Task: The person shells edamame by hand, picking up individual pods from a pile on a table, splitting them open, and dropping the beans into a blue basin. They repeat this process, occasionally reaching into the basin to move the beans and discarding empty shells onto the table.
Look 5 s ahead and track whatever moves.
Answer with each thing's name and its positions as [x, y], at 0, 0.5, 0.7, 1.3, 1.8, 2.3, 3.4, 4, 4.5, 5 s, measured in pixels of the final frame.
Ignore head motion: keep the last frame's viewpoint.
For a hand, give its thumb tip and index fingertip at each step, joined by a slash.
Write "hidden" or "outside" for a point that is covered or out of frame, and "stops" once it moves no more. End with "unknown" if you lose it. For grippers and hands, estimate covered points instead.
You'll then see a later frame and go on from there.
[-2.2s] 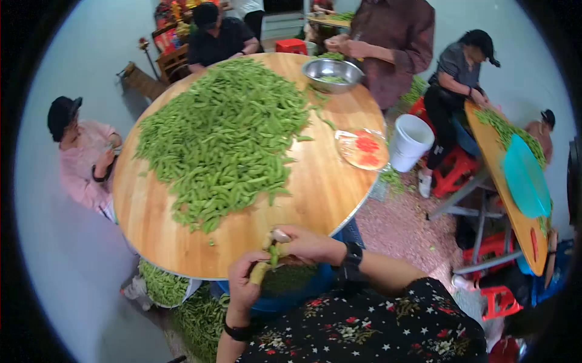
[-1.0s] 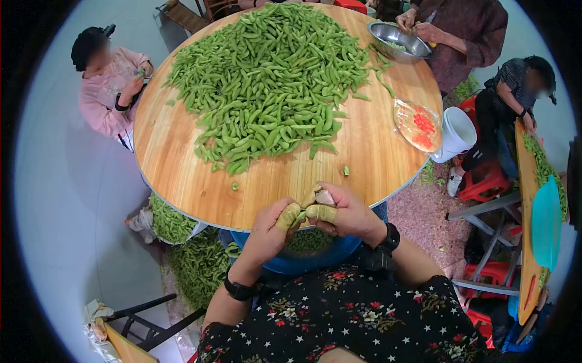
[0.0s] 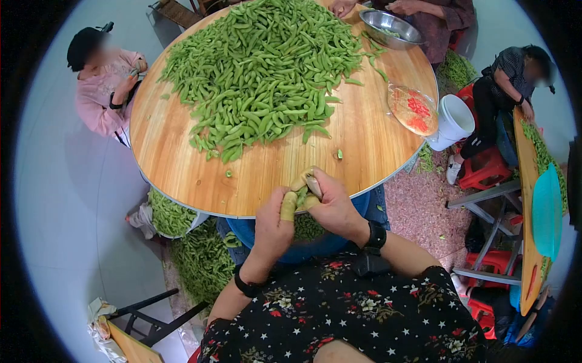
small metal shelling blade: [313, 184] [308, 189] [322, 183] hidden hidden [348, 176] [322, 181] [319, 187] [312, 185] [313, 174]
green edamame pod: [301, 195] [304, 196] [284, 224] [252, 222] hidden hidden hidden hidden hidden hidden
green edamame pod: hidden hidden hidden hidden hidden hidden [315, 173] [309, 183] [304, 176] [289, 169]
left hand: [293, 198]/[293, 197] [296, 212]/[298, 197] [278, 231]/[280, 222] [244, 227]/[246, 219] [257, 210]/[252, 188] [311, 106]/[322, 102] [298, 199]/[311, 163] [296, 198]/[302, 172] [293, 197]/[296, 177] [277, 178]/[281, 168]
right hand: [305, 199]/[300, 188] [304, 198]/[303, 186] [323, 193]/[319, 183] [315, 243]/[313, 240] [312, 222]/[311, 217] [344, 187]/[334, 181] [318, 187]/[309, 185] [316, 191]/[309, 187] [308, 186]/[300, 191] [303, 181]/[310, 177]

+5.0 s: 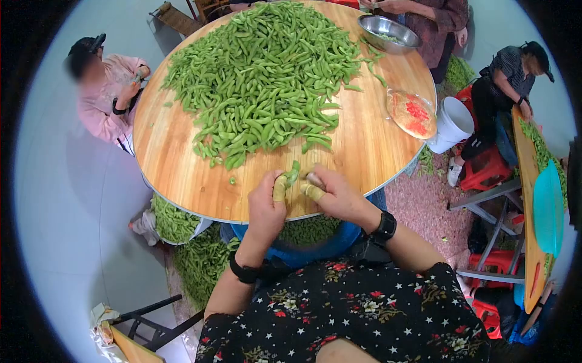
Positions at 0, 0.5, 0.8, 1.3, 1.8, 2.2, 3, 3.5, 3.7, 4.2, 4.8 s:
small metal shelling blade: [315, 180] [319, 175] [324, 207] [332, 207] [324, 198] [320, 200] [314, 198] [311, 196] [309, 196] [307, 177] [306, 187]
green edamame pod: [292, 175] [307, 187] [309, 206] [315, 222] [301, 214] [299, 212] hidden hidden hidden hidden hidden
green edamame pod: hidden hidden hidden hidden hidden hidden hidden hidden hidden [294, 170] [293, 191]
left hand: [280, 184]/[283, 174] [297, 197]/[298, 182] [306, 205]/[314, 191] [314, 236]/[311, 210] [300, 220]/[302, 211] [295, 221]/[296, 212] [242, 189]/[240, 174] [260, 135]/[262, 122] [266, 134]/[267, 118] [285, 186]/[290, 161] [287, 208]/[291, 184]
right hand: [305, 187]/[312, 183] [314, 185]/[316, 172] [321, 213]/[318, 202] [322, 225]/[324, 212] [309, 214]/[307, 208] [305, 209]/[301, 207] [459, 362]/outside [314, 243]/[308, 234] [310, 208]/[306, 202] [304, 183]/[295, 182] [302, 195]/[293, 194]

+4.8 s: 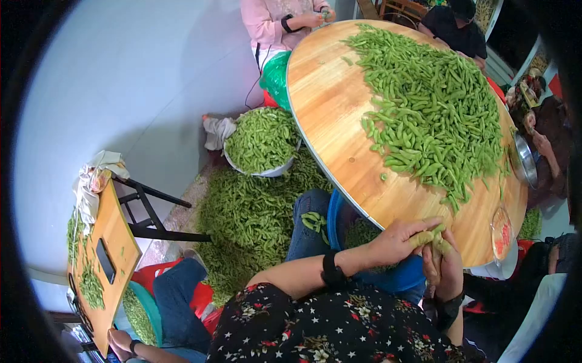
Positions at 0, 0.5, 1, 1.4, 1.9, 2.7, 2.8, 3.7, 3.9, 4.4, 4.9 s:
small metal shelling blade: [445, 234] [438, 238] [451, 239] [447, 240] [443, 239] [448, 247] [448, 247] hidden hidden hidden [451, 231]
green edamame pod: [438, 230] [437, 231] [447, 232] [441, 236] [438, 236] [433, 243] hidden hidden hidden hidden hidden
left hand: [430, 239]/[440, 224] [427, 230]/[433, 225] [432, 243]/[446, 233] [423, 246]/[431, 239] [423, 243]/[425, 241] [425, 252]/[428, 242] [427, 248]/[430, 241] [415, 208]/[417, 196] [438, 145]/[439, 135] [447, 162]/[452, 156] [432, 218]/[445, 212]
right hand: [439, 237]/[432, 230] [437, 239]/[432, 239] [443, 237]/[442, 238] [438, 240]/[436, 241] [432, 247]/[435, 243] [435, 247]/[433, 245] [436, 245]/[439, 239] unknown

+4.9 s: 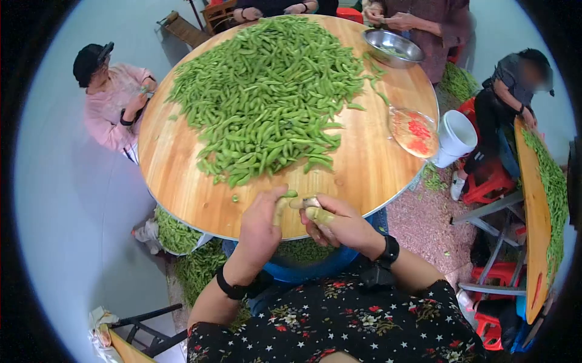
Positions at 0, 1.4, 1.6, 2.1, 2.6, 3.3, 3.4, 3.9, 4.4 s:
small metal shelling blade: [309, 203] [295, 215] [291, 215] [319, 209] [315, 211] [313, 211] [309, 226] [307, 224] [318, 207]
green edamame pod: [289, 194] [285, 216] [281, 214] [302, 212] [301, 218] [305, 230] [277, 251] hidden hidden
left hand: [281, 207]/[287, 192] [284, 233]/[280, 218] [285, 230]/[281, 217] [294, 222]/[297, 210] [292, 224]/[295, 214] [301, 245]/[304, 232] [277, 259]/[276, 243] [257, 138]/[255, 129] [262, 147]/[262, 135]
right hand: [306, 209]/[305, 220] [291, 218]/[289, 222] [290, 219]/[288, 225] [306, 220]/[315, 208] [309, 219]/[309, 209] [306, 223]/[302, 222] [306, 231]/[301, 229] [304, 228]/[300, 220] [316, 214]/[306, 213]

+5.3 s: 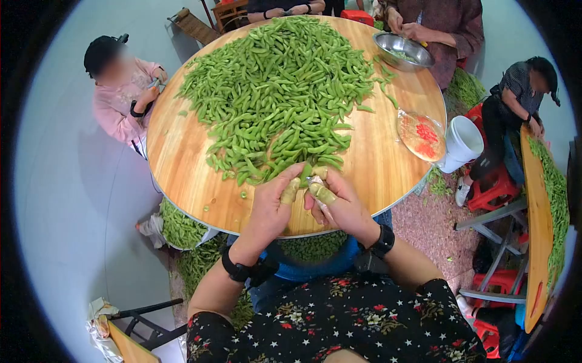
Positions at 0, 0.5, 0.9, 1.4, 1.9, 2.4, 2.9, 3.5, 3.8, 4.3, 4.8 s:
small metal shelling blade: [315, 181] [317, 211] [318, 209] [326, 196] [331, 228] [331, 210] [326, 215] [332, 213] [327, 226] stops
green edamame pod: [306, 172] [307, 208] [308, 206] [307, 193] [301, 210] [315, 212] [315, 215] [320, 211] [314, 223] [301, 237] [306, 238]
left hand: [294, 185]/[301, 166] [298, 215]/[306, 195] [304, 224]/[306, 205] [300, 207]/[301, 193] [297, 223]/[302, 213] [306, 229]/[306, 218] [302, 244]/[301, 244] [313, 232]/[304, 234] [312, 243]/[306, 242] [301, 253]/[299, 243] [307, 243]/[307, 234]
right hand: [313, 185]/[307, 182] [315, 211]/[303, 208] [315, 212]/[308, 212] [314, 200]/[317, 198] [321, 239]/[319, 234] [314, 218]/[315, 221] [311, 220]/[320, 228] [314, 221]/[315, 224] [315, 239]/[316, 237] [312, 230]/[312, 234] [312, 235]/[314, 235]

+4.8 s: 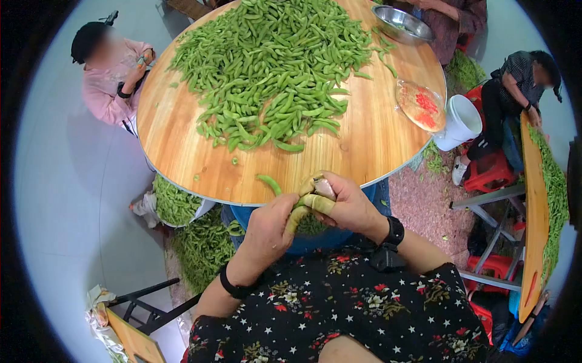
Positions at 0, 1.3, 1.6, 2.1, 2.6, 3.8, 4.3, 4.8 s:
small metal shelling blade: [324, 189] [288, 194] hidden hidden hidden [316, 188] [324, 197] [320, 191]
green edamame pod: [301, 203] [226, 239] hidden hidden hidden hidden hidden hidden
curved green edamame pod: [270, 183] [270, 183] [270, 183] [270, 183] [270, 183] [301, 179] [306, 186] [308, 183]
left hand: [302, 209]/[302, 200] [228, 250]/[227, 243] [294, 252]/[284, 245] [274, 203]/[277, 190] [289, 195]/[291, 180] [294, 193]/[299, 164] [296, 201]/[303, 170] [303, 201]/[307, 167]
right hand: [307, 199]/[309, 200] [276, 220]/[273, 217] outside [392, 355]/[374, 356] [348, 213]/[343, 212] [314, 195]/[306, 193] [323, 205]/[314, 204] [316, 196]/[310, 196]

